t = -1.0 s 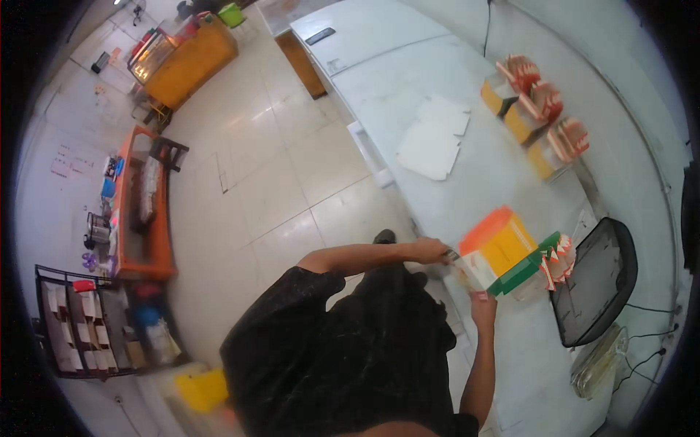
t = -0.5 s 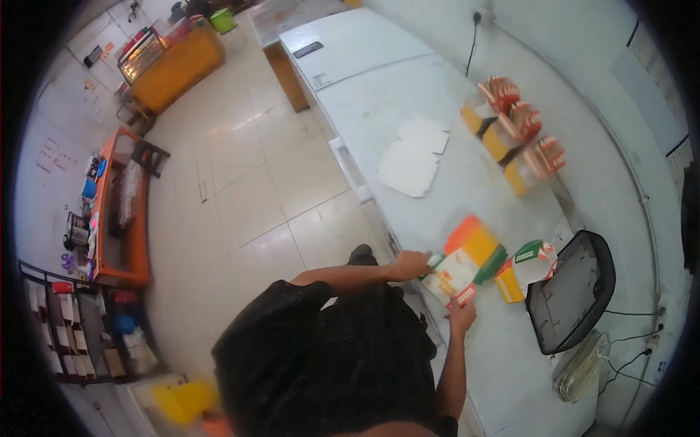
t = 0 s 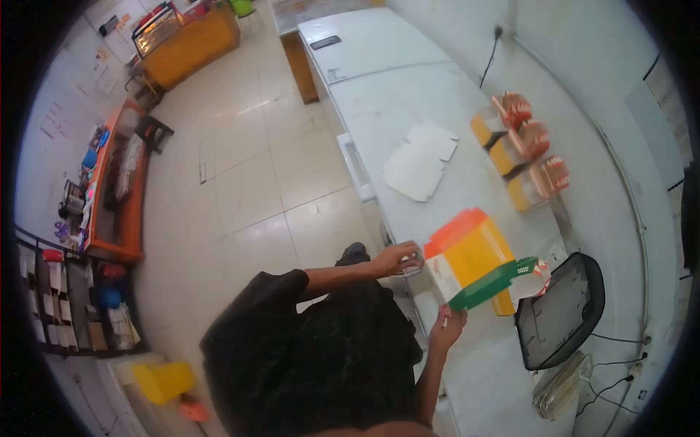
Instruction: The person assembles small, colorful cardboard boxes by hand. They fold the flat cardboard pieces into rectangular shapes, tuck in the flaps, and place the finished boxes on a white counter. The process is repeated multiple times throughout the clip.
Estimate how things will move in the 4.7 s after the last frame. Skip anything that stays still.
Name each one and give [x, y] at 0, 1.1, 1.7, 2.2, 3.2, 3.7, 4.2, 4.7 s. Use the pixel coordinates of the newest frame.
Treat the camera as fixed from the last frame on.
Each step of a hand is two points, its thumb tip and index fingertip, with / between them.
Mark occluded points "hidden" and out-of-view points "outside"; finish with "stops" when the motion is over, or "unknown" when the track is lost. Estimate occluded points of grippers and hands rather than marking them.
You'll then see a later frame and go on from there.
colorful cardboard box blank with white inside: [470, 265] [422, 274] [407, 261] [408, 272] stops
left hand: [419, 264]/[423, 253] [393, 247]/[391, 247] [375, 218]/[379, 213] [387, 229]/[386, 221] [384, 224]/[378, 210] stops
right hand: [442, 310]/[445, 305] [454, 301]/[460, 298] [442, 292]/[435, 288] [449, 297]/[453, 294] [439, 306]/[443, 298] [445, 302]/[449, 295] [436, 305]/[444, 296] [443, 303]/[451, 299]

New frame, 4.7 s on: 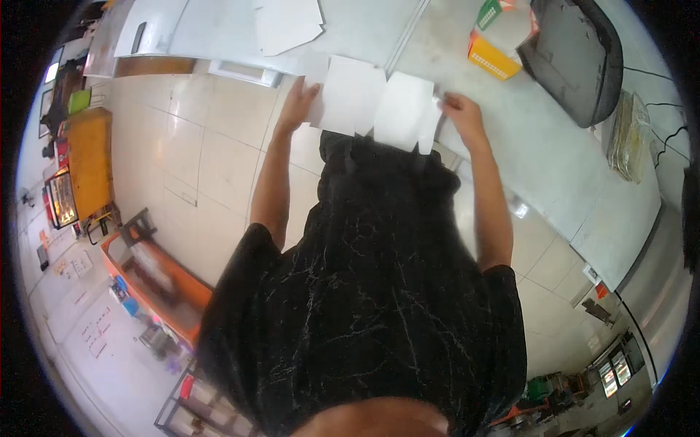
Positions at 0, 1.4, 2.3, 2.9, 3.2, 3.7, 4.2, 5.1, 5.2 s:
colorful cardboard box blank with white inside: [377, 104] [372, 95] [375, 89] [379, 88] [373, 87] [371, 86] [365, 83] [373, 78] [372, 76]
left hand: [315, 85]/[305, 77] [316, 82]/[310, 75] [323, 79]/[309, 74] [322, 76]/[309, 73] [319, 77]/[304, 75] [317, 74]/[302, 70] [307, 75]/[293, 69] [321, 61]/[312, 53] [320, 61]/[311, 53]
right hand: [439, 106]/[444, 95] [420, 112]/[435, 85] [438, 127]/[432, 115] [435, 108]/[440, 87] [437, 123]/[432, 110] [430, 119]/[425, 114] [422, 95]/[427, 89] [413, 70]/[419, 55] [412, 67]/[416, 55]

